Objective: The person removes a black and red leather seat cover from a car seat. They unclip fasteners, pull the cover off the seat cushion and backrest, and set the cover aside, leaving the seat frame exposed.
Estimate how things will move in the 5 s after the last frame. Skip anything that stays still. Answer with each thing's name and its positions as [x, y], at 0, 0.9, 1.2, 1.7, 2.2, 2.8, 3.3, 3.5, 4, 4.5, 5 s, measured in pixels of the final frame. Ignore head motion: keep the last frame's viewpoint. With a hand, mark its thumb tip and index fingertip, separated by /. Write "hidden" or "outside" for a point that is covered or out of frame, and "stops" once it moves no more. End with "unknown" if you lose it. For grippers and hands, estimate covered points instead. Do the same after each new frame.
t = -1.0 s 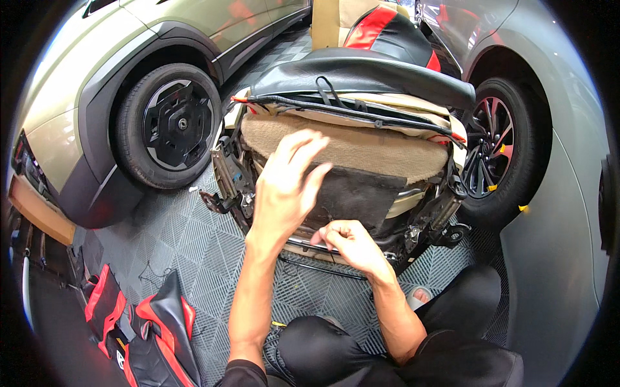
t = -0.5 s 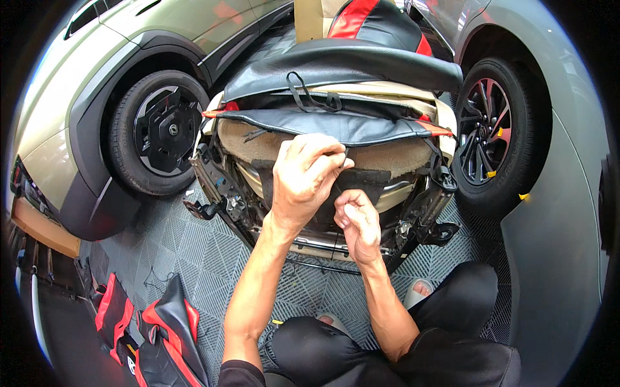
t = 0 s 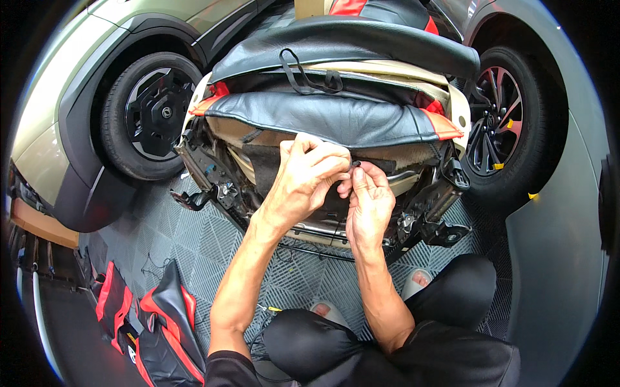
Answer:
black and red leather seat cover: [327, 110] [331, 114] [329, 114] [323, 118] [364, 99] [364, 99] [364, 99] [364, 99] [364, 99] [326, 110] [327, 113]
thin black fastening cord: [344, 211] [346, 188] [344, 187] [345, 197] [330, 235] [351, 261] [359, 271] [312, 244] [345, 211] [351, 207] [350, 188]
left hand: [338, 182]/[345, 169] [337, 181]/[340, 169] [337, 177]/[343, 168] [346, 185]/[342, 182] [324, 220]/[318, 213] [336, 278]/[324, 272] [352, 277]/[352, 273] [307, 244]/[308, 237] [338, 143]/[336, 109] [352, 175]/[348, 165] [346, 178]/[347, 166]
right hand: [359, 171]/[359, 163] [352, 170]/[348, 158] [348, 167]/[342, 158] [348, 177]/[349, 162] [376, 171]/[360, 183] [339, 226]/[341, 222] [328, 229]/[329, 217] [308, 249]/[302, 234] [358, 176]/[353, 171] [357, 175]/[357, 167] [360, 167]/[360, 160]

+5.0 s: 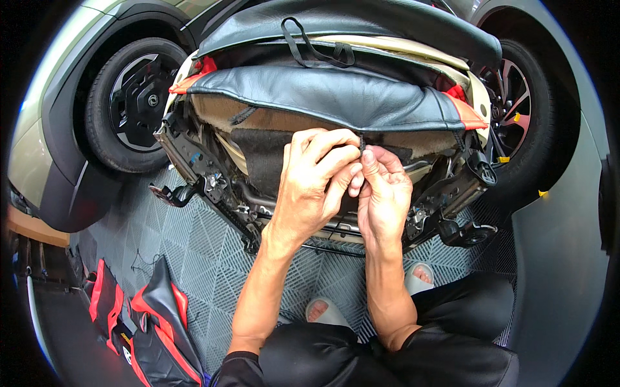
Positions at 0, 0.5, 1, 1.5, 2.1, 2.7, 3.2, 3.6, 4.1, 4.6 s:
black and red leather seat cover: [331, 91] [334, 93] [333, 92] [333, 98] [345, 96] [336, 97] [332, 107] [343, 107] [331, 102] [328, 105]
thin black fastening cord: [356, 179] [356, 174] [353, 174] [355, 200] [365, 177] [364, 188] [354, 192] stops
left hand: [352, 168]/[354, 154] [347, 177]/[357, 157] [349, 157]/[345, 154] [358, 209]/[352, 195] [352, 204]/[351, 198] [349, 203]/[346, 192] [344, 208]/[346, 201] [346, 202]/[347, 194] [341, 203]/[338, 193] [345, 196]/[342, 187]
right hand: [368, 155]/[367, 147] [369, 155]/[358, 144] [364, 157]/[352, 149] [364, 169]/[335, 174] [365, 153]/[365, 190] [356, 206]/[347, 229] [367, 189]/[350, 205] [345, 222]/[342, 233] [347, 219]/[343, 230] [352, 225]/[343, 239]

